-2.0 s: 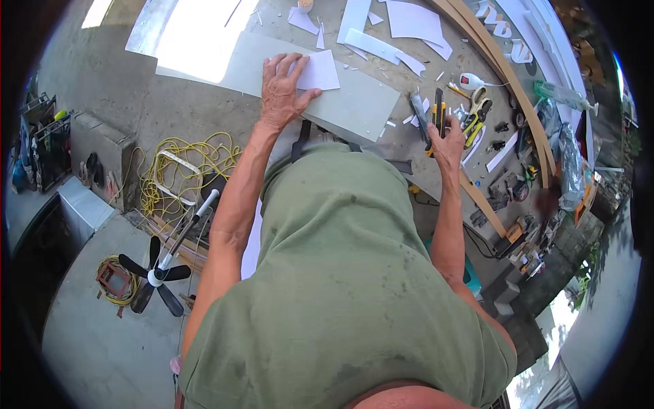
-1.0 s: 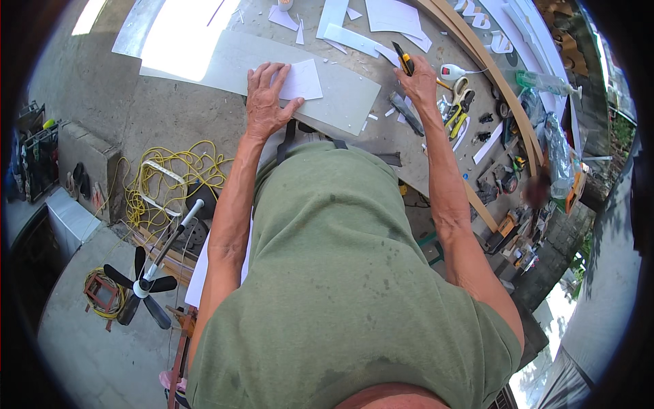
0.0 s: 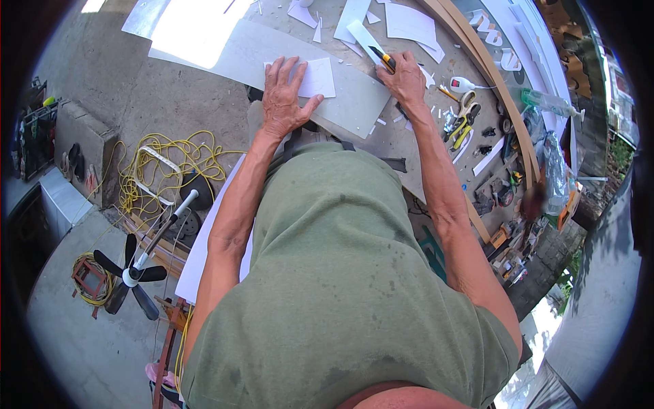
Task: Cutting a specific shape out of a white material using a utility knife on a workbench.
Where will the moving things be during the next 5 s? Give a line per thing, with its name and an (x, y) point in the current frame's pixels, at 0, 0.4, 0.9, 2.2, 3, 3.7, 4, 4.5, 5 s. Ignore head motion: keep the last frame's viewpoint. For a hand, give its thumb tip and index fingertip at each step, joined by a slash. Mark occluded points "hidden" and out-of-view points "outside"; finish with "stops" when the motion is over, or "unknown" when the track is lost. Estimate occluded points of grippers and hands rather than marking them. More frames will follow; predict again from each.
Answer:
yellow and black utility knife: (388, 62) (350, 91) (341, 95) stops
white rectangular straightedge strip: (366, 41) (328, 65) (317, 69) (312, 72) stops
left hand: (318, 98)/(306, 64) (326, 96)/(298, 53) (324, 99)/(314, 66) stops
right hand: (377, 68)/(387, 58) (338, 96)/(351, 87) (333, 101)/(340, 89) (330, 98)/(338, 99) stops

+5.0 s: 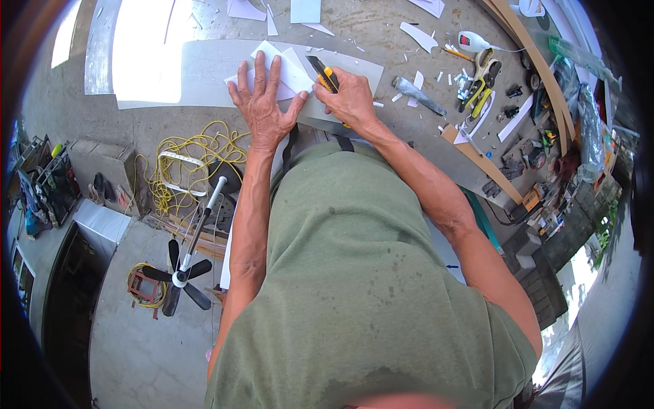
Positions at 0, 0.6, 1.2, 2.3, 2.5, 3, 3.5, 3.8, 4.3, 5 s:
yellow and black utility knife: (329, 79) (328, 78) (327, 78) (326, 79) (329, 83) (305, 66) (300, 67) (302, 71) (305, 79) (309, 88)
right hand: (315, 85)/(322, 86) (314, 85)/(322, 86) (314, 85)/(322, 87) (313, 86)/(323, 84) (313, 85)/(325, 78) (305, 82)/(319, 76) (306, 87)/(314, 76) (311, 90)/(316, 81) (315, 99)/(319, 89) (320, 106)/(327, 92)

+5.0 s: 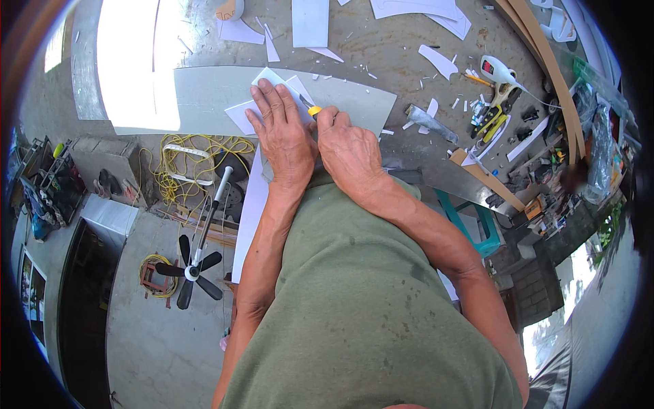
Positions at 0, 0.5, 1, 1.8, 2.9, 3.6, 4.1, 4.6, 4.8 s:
yellow and black utility knife: (316, 112) (318, 113) (327, 101) (339, 105) (312, 78) (345, 115) (334, 99) (386, 80) (386, 87)
white rectangular straightedge strip: (283, 96) (283, 96) (283, 96) (283, 96) (283, 96) (283, 96) (287, 103) (354, 55) (355, 56)
right hand: (328, 132)/(335, 117) (333, 132)/(336, 122) (339, 116)/(346, 108) (348, 125)/(357, 119) (323, 97)/(335, 89) (355, 133)/(362, 125) (324, 121)/(346, 103) (367, 89)/(393, 78) (368, 97)/(389, 87)

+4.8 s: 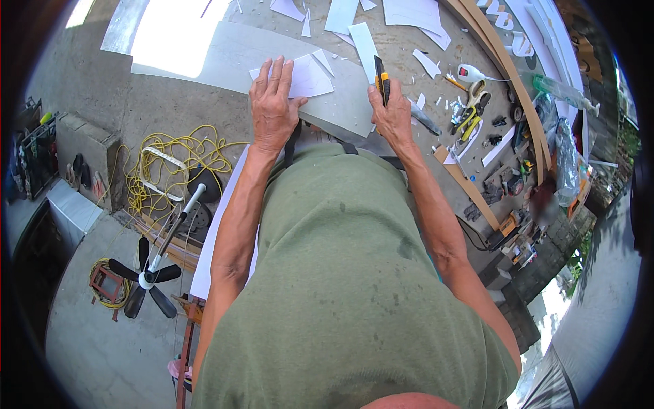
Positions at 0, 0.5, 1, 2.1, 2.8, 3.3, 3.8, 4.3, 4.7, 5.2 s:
yellow and black utility knife: (383, 84) (364, 87) (338, 93) (338, 85) (334, 83) stops
white sheet piece with pencil marks: (296, 78) (296, 78) (280, 84) (287, 66) stops
left hand: (297, 95)/(287, 61) (256, 98)/(247, 95) (266, 92)/(246, 94) (292, 100)/(286, 41) (294, 105)/(282, 43) unknown
right hand: (368, 90)/(385, 86) (349, 90)/(356, 87) (327, 99)/(330, 92) (334, 94)/(349, 93) (331, 92)/(347, 91) stops

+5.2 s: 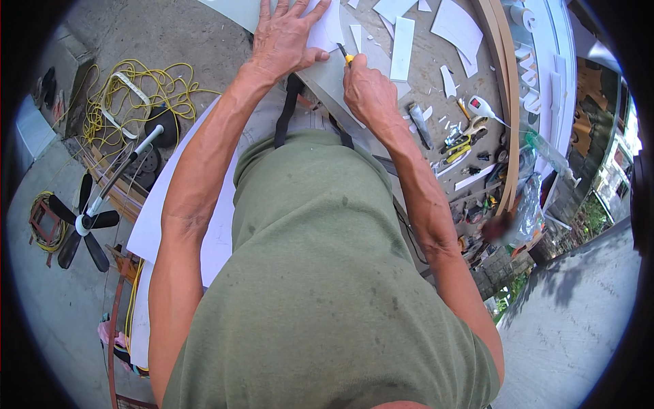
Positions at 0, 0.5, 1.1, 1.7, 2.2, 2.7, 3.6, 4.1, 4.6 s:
yellow and black utility knife: (349, 60) (349, 64) (353, 63) (352, 62) (346, 58) (353, 78) (367, 60) (347, 70) (352, 65)
right hand: (348, 72)/(359, 75) (350, 80)/(359, 79) (347, 71)/(362, 74) (346, 71)/(360, 74) (344, 70)/(357, 73) (351, 86)/(364, 91) (361, 42)/(360, 50) (337, 68)/(340, 65) (344, 56)/(346, 53)

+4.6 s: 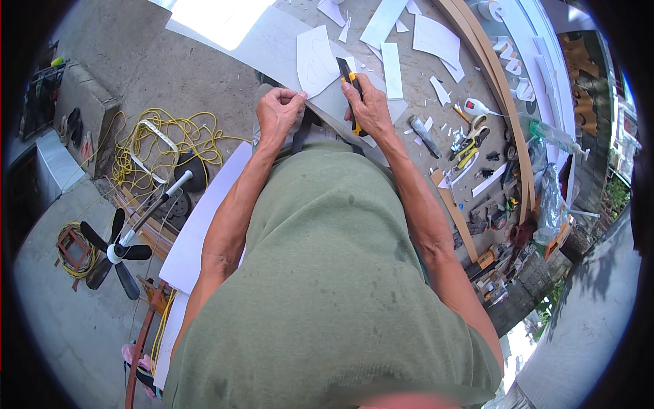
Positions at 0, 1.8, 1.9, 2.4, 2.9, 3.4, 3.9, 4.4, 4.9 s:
yellow and black utility knife: (353, 92) (388, 111) (388, 111) (390, 115) (387, 120) (365, 99) (357, 95) (350, 75) (342, 69)
white sheet piece with pencil marks: (316, 61) (334, 87) (335, 95) (327, 91) (333, 83) (333, 77) (314, 68) (318, 76) (319, 77)
left hand: (306, 93)/(297, 96) (299, 71)/(303, 66) (303, 72)/(309, 67) (331, 56)/(338, 55) (335, 96)/(324, 48) (307, 113)/(319, 81) (326, 102)/(308, 65) (320, 110)/(315, 77) (315, 110)/(315, 73)
right hand: (343, 85)/(346, 83) (388, 97)/(381, 97) (390, 97)/(382, 98) (393, 100)/(384, 102) (389, 105)/(382, 110) (360, 85)/(357, 88) (349, 83)/(348, 87) (342, 76)/(349, 77) (338, 76)/(351, 74)

